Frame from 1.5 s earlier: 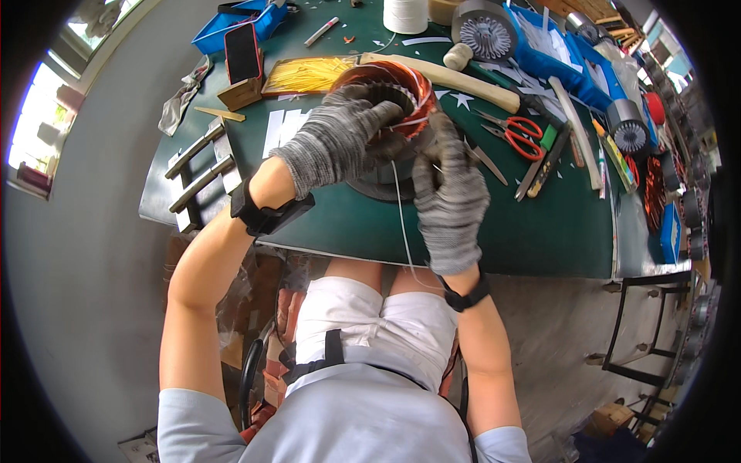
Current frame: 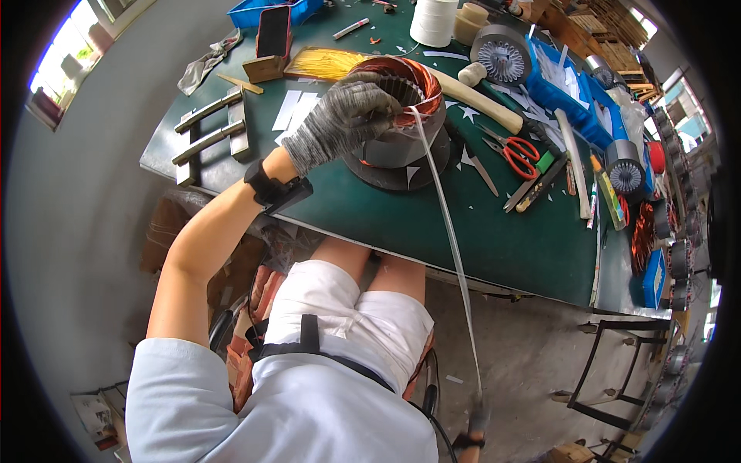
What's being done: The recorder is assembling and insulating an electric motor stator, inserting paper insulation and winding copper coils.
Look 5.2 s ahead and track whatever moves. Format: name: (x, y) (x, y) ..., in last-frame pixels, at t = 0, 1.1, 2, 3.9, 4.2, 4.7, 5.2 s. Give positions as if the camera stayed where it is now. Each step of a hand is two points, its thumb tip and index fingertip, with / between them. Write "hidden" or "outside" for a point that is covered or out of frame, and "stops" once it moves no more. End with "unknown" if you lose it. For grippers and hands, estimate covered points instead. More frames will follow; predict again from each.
white lacing string: (453, 245) (390, 210) (443, 256) (498, 239) (477, 251) (422, 210) (448, 261)
left hand: (388, 123)/(397, 111) (397, 143)/(404, 113) (397, 129)/(407, 107) (388, 116)/(405, 91) (401, 123)/(414, 104) (407, 126)/(415, 110) (398, 126)/(411, 108)
right hand: (470, 402)/(470, 389) (434, 121)/(417, 110) (504, 338)/(515, 328) (543, 418)/(560, 407) (539, 421)/(552, 416) (411, 262)/(423, 264) (489, 447)/(488, 444)

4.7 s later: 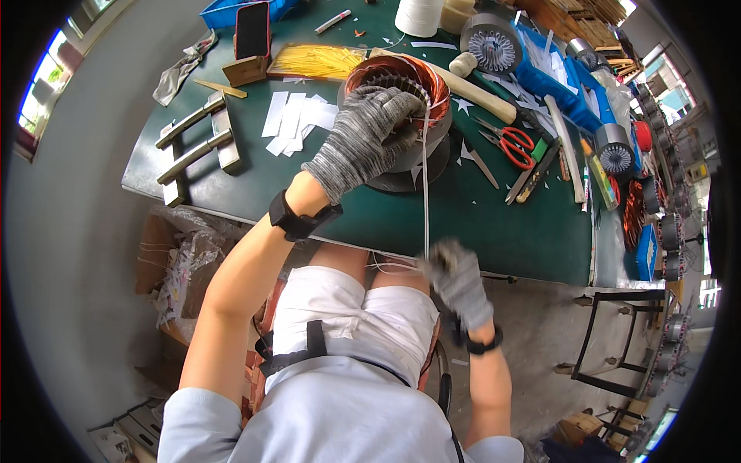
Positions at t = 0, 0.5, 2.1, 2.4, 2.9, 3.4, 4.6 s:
white lacing string: (425, 208) (443, 248) (383, 212) (390, 218) (456, 247) (403, 206) (432, 194)
left hand: (410, 127)/(419, 110) (401, 127)/(414, 108) (404, 144)/(408, 111) (412, 138)/(410, 119) (397, 127)/(401, 108) (402, 131)/(410, 105) (407, 122)/(405, 109)
right hand: (419, 262)/(431, 261) (502, 425)/(500, 422) (453, 124)/(435, 118) (454, 161)/(434, 164) (529, 341)/(520, 336) (445, 166)/(453, 141) (537, 390)/(544, 380)

